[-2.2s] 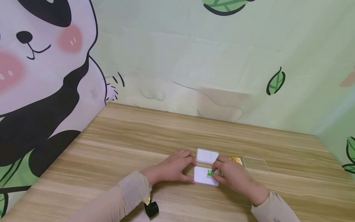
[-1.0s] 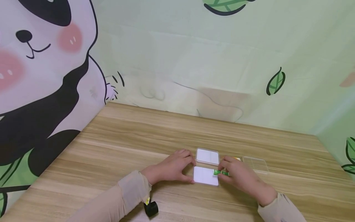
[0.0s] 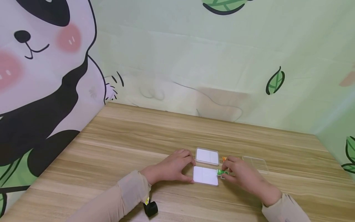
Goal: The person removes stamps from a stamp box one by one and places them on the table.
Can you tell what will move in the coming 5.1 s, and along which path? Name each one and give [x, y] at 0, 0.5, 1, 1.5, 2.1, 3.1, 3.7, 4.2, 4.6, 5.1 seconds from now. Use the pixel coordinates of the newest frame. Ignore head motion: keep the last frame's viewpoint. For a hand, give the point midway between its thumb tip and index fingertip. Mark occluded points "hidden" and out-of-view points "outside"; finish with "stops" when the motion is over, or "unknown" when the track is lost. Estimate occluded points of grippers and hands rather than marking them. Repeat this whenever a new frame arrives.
green postage stamp: [221, 173] [223, 173] [225, 173] [227, 173] [229, 174] [233, 174] stops
right hand: [216, 169] [219, 169] [221, 169] [223, 170] [225, 170] [228, 171] stops

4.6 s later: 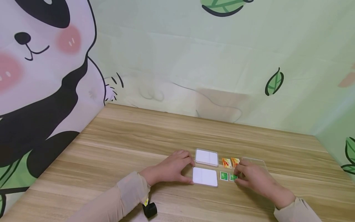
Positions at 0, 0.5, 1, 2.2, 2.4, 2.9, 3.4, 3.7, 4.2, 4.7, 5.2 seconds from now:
right hand: [228, 174] [228, 174] [228, 174] [228, 172] [229, 170] [230, 167] [232, 163] [235, 161] [240, 160] [242, 161] [243, 161]

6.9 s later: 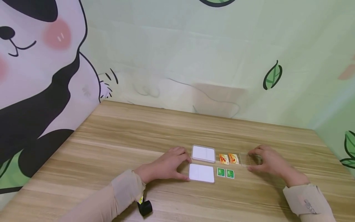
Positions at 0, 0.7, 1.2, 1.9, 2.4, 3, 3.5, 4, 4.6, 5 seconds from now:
clear plastic box lid: [252, 160] [252, 160] [253, 160] [253, 160] [251, 160] [248, 160] [244, 161] [238, 163] [235, 164] [232, 166]
right hand: [240, 158] [241, 158] [242, 159] [243, 159] [241, 158] [238, 157] [234, 159] [229, 160] [226, 163] [224, 164]

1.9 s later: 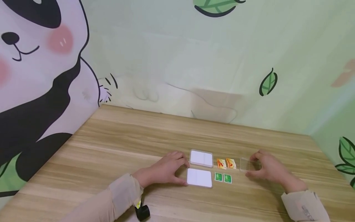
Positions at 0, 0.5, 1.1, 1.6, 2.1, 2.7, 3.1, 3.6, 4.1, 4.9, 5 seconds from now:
clear plastic box lid: [251, 165] [248, 164] [245, 165] [241, 165] [236, 167] [232, 168] [230, 170] [227, 171] [225, 171] [220, 172] [219, 172]
right hand: [240, 164] [239, 162] [235, 162] [232, 163] [227, 165] [223, 167] [222, 168] [220, 168] [218, 168] [212, 169] [211, 169]

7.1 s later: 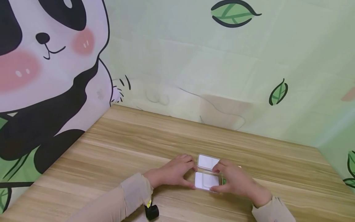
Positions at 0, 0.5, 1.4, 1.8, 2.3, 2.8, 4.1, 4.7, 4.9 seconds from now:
clear plastic box lid: [214, 179] [211, 180] [208, 180] stops

